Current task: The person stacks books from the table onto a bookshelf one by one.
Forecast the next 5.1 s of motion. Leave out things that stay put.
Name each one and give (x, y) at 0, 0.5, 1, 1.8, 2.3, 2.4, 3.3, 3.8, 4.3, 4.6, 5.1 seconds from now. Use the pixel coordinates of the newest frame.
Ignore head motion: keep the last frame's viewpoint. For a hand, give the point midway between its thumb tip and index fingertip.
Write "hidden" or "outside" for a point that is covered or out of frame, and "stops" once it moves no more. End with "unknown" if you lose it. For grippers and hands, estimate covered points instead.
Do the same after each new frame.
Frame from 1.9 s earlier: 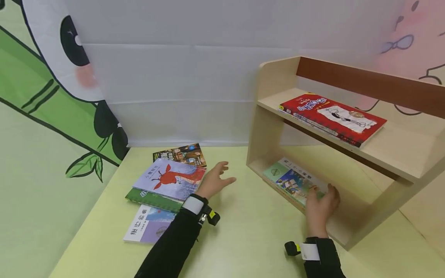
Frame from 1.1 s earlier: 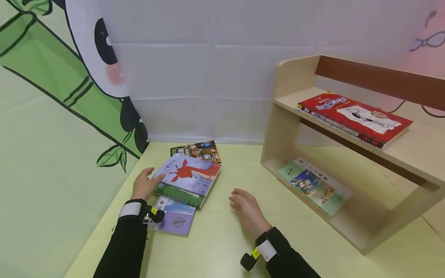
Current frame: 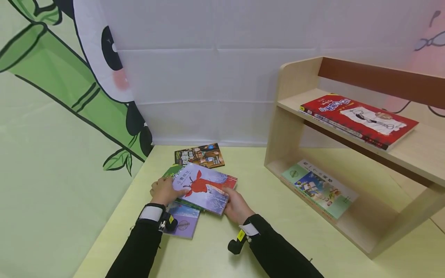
lavender book with red giraffe cover: (204, 188) (213, 194) (222, 190) (260, 184) (293, 185) (297, 184) (322, 184) stops
left hand: (173, 187) (181, 195) (184, 181) (223, 170) (256, 166) (260, 166) (288, 170) (288, 168) (289, 168) (289, 168) (283, 169)
right hand: (216, 186) (226, 189) (237, 187) (275, 183) (308, 185) (311, 185) (338, 188) (333, 188) (335, 189) (336, 189) (345, 190)

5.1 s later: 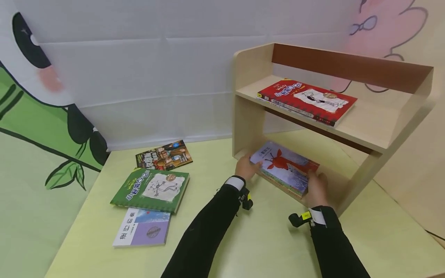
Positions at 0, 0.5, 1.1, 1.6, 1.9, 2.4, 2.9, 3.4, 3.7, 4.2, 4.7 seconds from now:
green book with white cartoon panel: (152, 190) (152, 190) (152, 190) (155, 188) (158, 187) (189, 184) (215, 178) (256, 170) (279, 165) (288, 160) (288, 162)
left hand: (250, 158) (234, 164) (151, 165) (122, 186) (130, 184) (162, 171) (182, 166) (222, 159) (243, 152) (251, 152) (254, 153)
right hand: (306, 170) (292, 161) (219, 182) (207, 198) (207, 199) (210, 184) (233, 174) (271, 169) (291, 164) (301, 158) (302, 164)

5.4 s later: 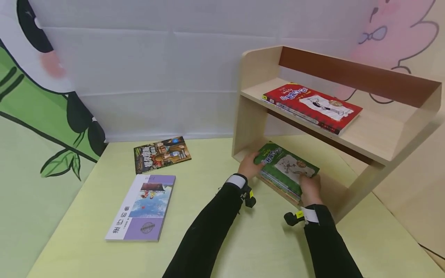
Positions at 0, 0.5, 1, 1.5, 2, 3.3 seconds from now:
purple and white book: (143, 206) (143, 206) (143, 206) (147, 207) (170, 208) (223, 207)
left hand: (254, 158) (223, 155) (116, 197) (130, 207) (149, 204) (211, 199)
right hand: (300, 172) (270, 164) (224, 178) (220, 186) (220, 190) (231, 188)

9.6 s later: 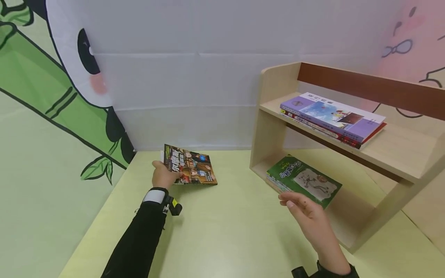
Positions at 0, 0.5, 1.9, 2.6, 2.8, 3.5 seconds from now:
dark illustrated detective book: (190, 166) (205, 189) (244, 206) (295, 177) (304, 160) (327, 135)
left hand: (165, 169) (183, 174) (225, 199) (253, 174) (256, 154) (267, 124)
right hand: (277, 198) (263, 208) (258, 205) (315, 179) (333, 169) (358, 137)

